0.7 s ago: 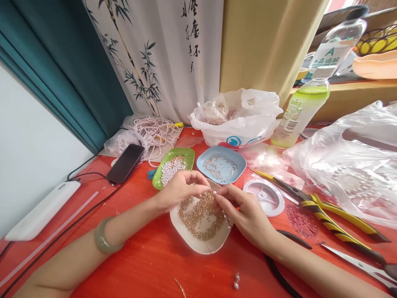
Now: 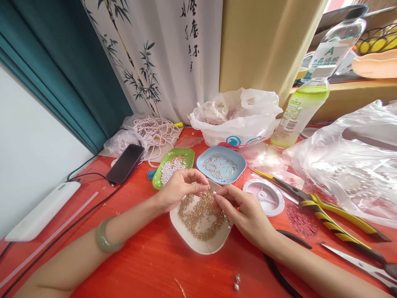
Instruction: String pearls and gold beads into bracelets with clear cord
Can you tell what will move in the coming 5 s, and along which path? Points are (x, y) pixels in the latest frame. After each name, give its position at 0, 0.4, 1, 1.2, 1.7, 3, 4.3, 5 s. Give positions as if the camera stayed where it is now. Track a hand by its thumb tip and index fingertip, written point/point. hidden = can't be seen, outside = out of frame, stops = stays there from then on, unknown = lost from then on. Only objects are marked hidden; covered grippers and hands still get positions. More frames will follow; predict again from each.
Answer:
left hand: (210, 188)/(207, 185) (208, 186)/(208, 184) (210, 188)/(209, 185) (210, 191)/(210, 186) (213, 196)/(217, 189) (209, 186)/(210, 185) stops

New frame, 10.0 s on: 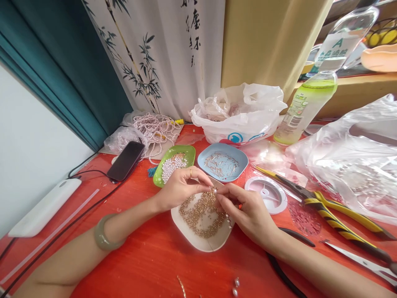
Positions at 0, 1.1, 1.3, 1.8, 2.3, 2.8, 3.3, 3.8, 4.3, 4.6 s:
pearl and gold bead strand on clear cord: (228, 220) (227, 221) (227, 221) (228, 221) (230, 221) (228, 218) (228, 223) (225, 236) (241, 252) (258, 291)
left hand: (212, 189)/(212, 187) (212, 188)/(213, 186) (212, 188)/(213, 187) (213, 190)/(212, 185) (213, 193)/(214, 190) (212, 186)/(215, 186) (214, 187)/(215, 188) (192, 158)/(191, 162) (188, 153)/(187, 157) (213, 183)/(211, 188)
right hand: (221, 197)/(218, 204) (221, 198)/(216, 203) (221, 198)/(216, 203) (221, 197)/(217, 203) (219, 195)/(215, 200) (222, 192)/(214, 197) (220, 196)/(214, 198) (220, 201)/(218, 209) (222, 191)/(215, 200) (223, 189)/(212, 192)

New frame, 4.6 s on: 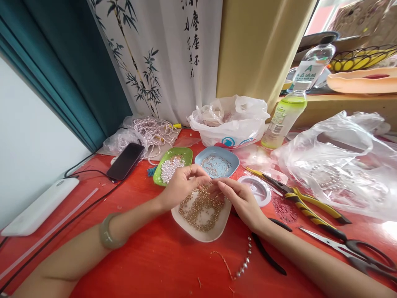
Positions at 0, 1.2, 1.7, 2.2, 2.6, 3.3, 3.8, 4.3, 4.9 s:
pearl and gold bead strand on clear cord: (246, 261) (246, 256) (248, 256) (250, 250) stops
left hand: (210, 178)/(208, 183) (196, 191)/(201, 196) (200, 192)/(201, 194) (206, 186)/(206, 184) (208, 181)/(207, 179) (208, 180)/(205, 178) (208, 181)/(205, 179) (206, 176)/(206, 178) (178, 164)/(181, 164)
right hand: (218, 183)/(208, 187) (217, 184)/(212, 182) (216, 184)/(213, 184) (215, 188)/(215, 194) (217, 191)/(217, 196) (217, 191)/(217, 197) (215, 192)/(215, 197) (216, 188)/(214, 193) (216, 188)/(214, 192)

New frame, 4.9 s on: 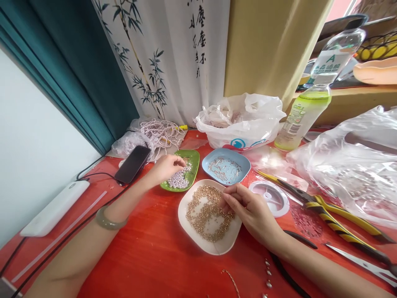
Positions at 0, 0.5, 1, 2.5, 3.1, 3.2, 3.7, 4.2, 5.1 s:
left hand: (184, 168)/(187, 167) (193, 168)/(194, 168) (214, 187)/(212, 183) (198, 167)/(198, 166) (183, 170)/(186, 169) (184, 171)/(187, 171) (185, 172)/(186, 173) (201, 205)/(205, 207) (213, 191)/(213, 191)

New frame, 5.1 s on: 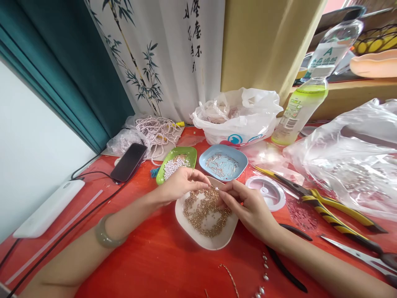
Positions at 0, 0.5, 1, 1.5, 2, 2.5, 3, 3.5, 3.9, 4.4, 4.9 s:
left hand: (210, 186)/(210, 187) (211, 186)/(210, 184) (211, 187)/(210, 184) (211, 187)/(210, 185) (212, 187)/(211, 180) (180, 163)/(181, 164) (187, 167)/(188, 167) (210, 186)/(209, 182) stops

